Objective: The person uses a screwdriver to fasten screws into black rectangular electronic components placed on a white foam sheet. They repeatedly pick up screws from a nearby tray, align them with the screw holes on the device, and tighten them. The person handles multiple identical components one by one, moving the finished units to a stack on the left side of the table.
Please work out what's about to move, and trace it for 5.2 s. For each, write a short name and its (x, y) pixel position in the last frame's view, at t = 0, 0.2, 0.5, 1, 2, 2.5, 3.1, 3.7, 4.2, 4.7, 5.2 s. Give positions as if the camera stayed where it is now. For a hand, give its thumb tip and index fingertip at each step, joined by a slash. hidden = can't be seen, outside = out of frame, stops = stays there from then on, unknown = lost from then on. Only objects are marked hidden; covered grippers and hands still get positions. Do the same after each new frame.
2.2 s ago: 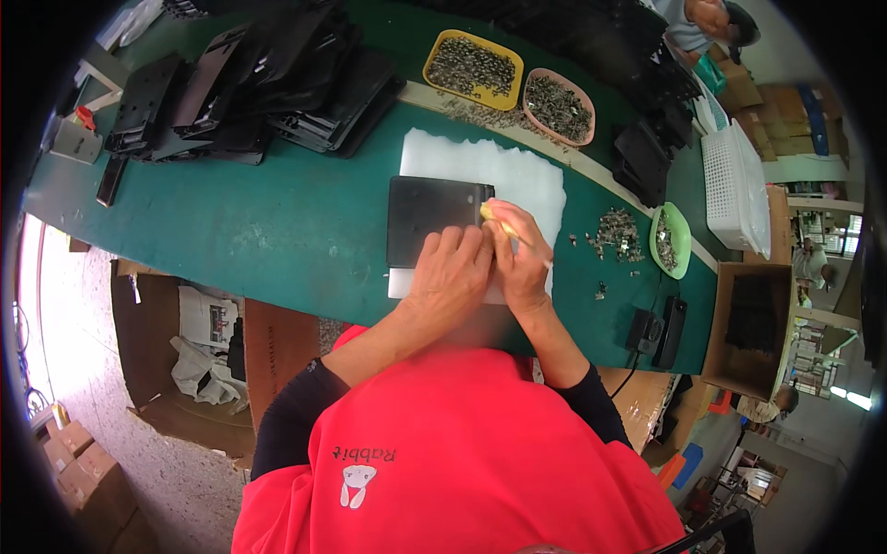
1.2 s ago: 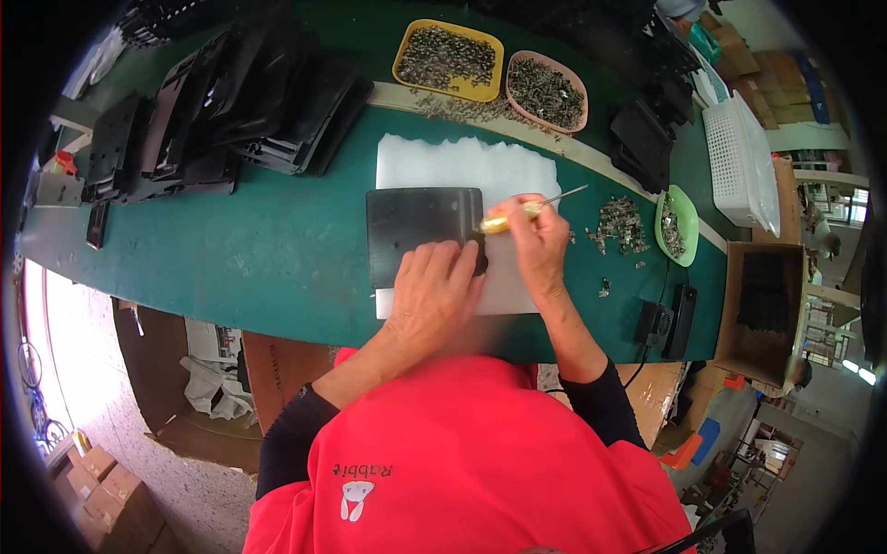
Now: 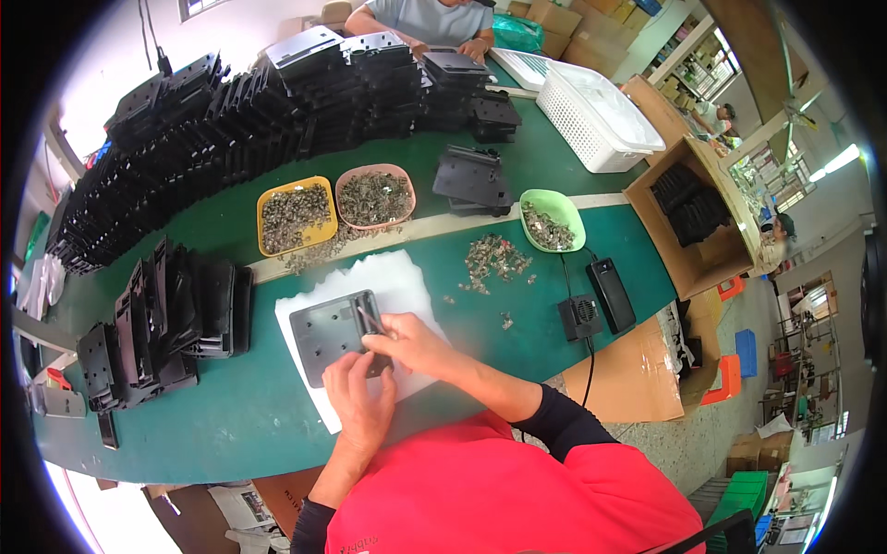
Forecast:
yellow-handled screwdriver: (374, 324) (409, 282) (490, 142) (465, 198) (451, 190) (468, 216) (450, 297) (433, 327) (443, 301) (425, 322) (432, 321)
black rectangular plastic panel: (340, 337) (379, 292) (475, 170) (464, 170) (473, 171) stops
black rectangular plastic panel: (98, 363) (98, 363) (98, 363) (98, 363) (95, 375) (84, 342) (356, 360) (370, 361) (379, 364) (393, 367) (392, 365)
left hand: (381, 373)/(368, 356) (384, 368)/(373, 347) (393, 323)/(385, 304) (401, 338)/(397, 324) (119, 342)/(108, 342) (80, 364)/(75, 362) (393, 363)/(383, 343) (405, 337)/(401, 332) (390, 352)/(371, 321) (399, 354)/(376, 333) (389, 354)/(373, 327)
right hand: (366, 338)/(372, 345) (412, 286)/(413, 284) (503, 183)/(508, 168) (470, 200)/(468, 181) (458, 190)/(456, 173) (473, 223)/(472, 219) (452, 302)/(451, 293) (418, 334)/(412, 326) (416, 319)/(416, 316) stops

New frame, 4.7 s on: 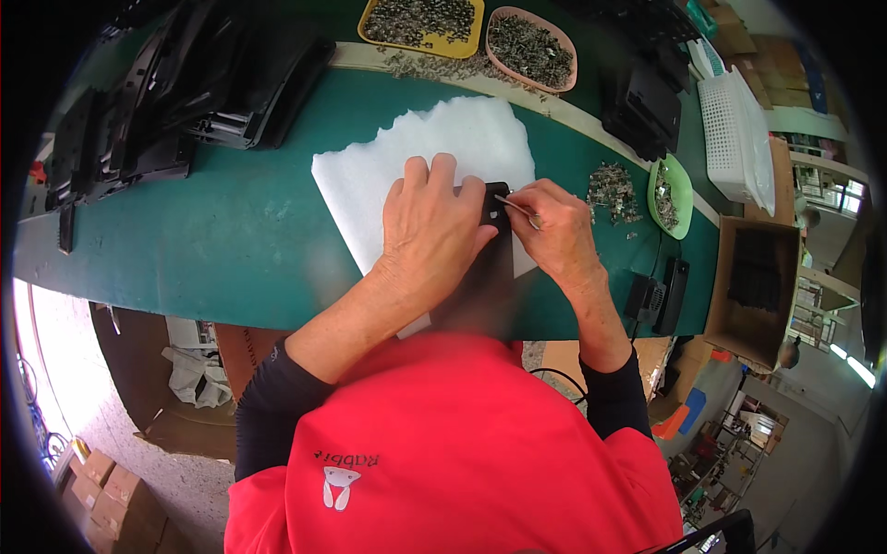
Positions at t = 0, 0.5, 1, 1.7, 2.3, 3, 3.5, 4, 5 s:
yellow-handled screwdriver: (524, 213) (535, 218) (543, 195) (528, 206) (479, 193) (480, 196) hidden hidden hidden
left hand: (478, 233)/(468, 195) (467, 227)/(467, 186) (464, 229)/(462, 190) (469, 227)/(470, 192) (458, 224)/(463, 191) (456, 233)/(461, 197) (437, 230)/(429, 188) (443, 228)/(430, 196) (441, 228)/(443, 193)
right hand: (514, 207)/(515, 200) (511, 205)/(512, 202) (507, 201)/(509, 199) (522, 230)/(516, 207) (508, 233)/(490, 193) (504, 224)/(489, 193) (473, 241)/(462, 204) (466, 239)/(467, 204) (491, 235)/(476, 196)

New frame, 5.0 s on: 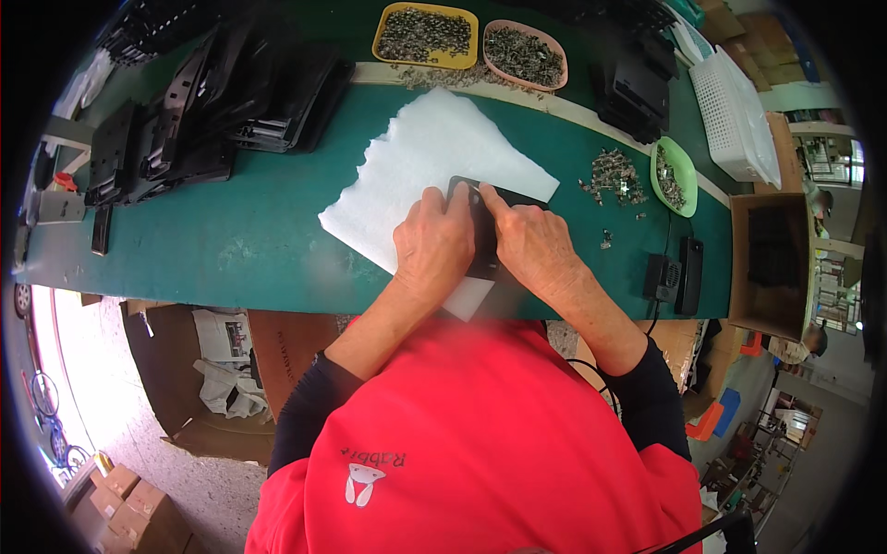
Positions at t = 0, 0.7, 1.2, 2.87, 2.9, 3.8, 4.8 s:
black rectangular plastic panel: (488, 237) (490, 237) (490, 241) (482, 234) (481, 231) (445, 238) (446, 241)
white foam sheet: (438, 199) (438, 199) (438, 199) (438, 199) (438, 199) (446, 181) (452, 180)
left hand: (461, 217)/(460, 186) (460, 221)/(460, 190) (462, 226)/(464, 209) (458, 215)/(457, 201) (456, 212)/(455, 199) (439, 167)/(439, 162) (422, 48)/(423, 46)
right hand: (507, 222)/(490, 188) (503, 233)/(491, 190) (491, 213)/(493, 203) (475, 210)/(475, 208) (471, 208)/(471, 206) (461, 88)/(466, 91) (488, 186)/(485, 178)

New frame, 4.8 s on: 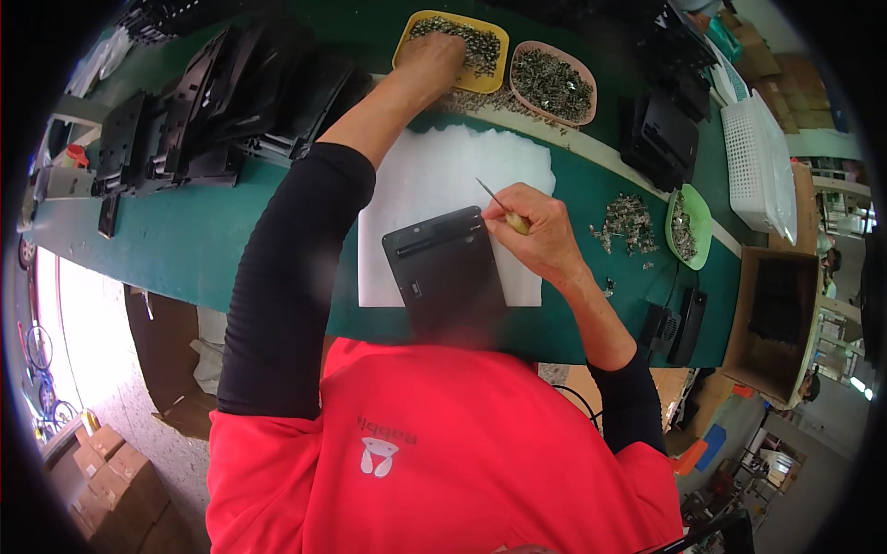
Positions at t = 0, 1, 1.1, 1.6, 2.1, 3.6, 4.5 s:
yellow-handled screwdriver: (507, 213) (508, 225) (518, 232) (525, 240) (506, 231) (499, 214) (499, 210)
black rectangular plastic panel: (446, 274) (447, 279) (439, 271) (437, 223) stops
small metal fastener: hidden (404, 265) (410, 256) (445, 211) (480, 168) (466, 152) (468, 154)
left hand: (446, 61)/(448, 58) (391, 263)/(391, 266) (404, 240)/(404, 240) (483, 177)/(480, 174) (468, 162)/(469, 163) (453, 149)/(457, 151) (455, 150)/(460, 153)
right hand: (496, 223)/(493, 215) (491, 225)/(492, 219) (498, 231)/(501, 226) (511, 244)/(514, 235) (495, 230)/(493, 220) (497, 226)/(503, 222) (507, 217)/(505, 210)

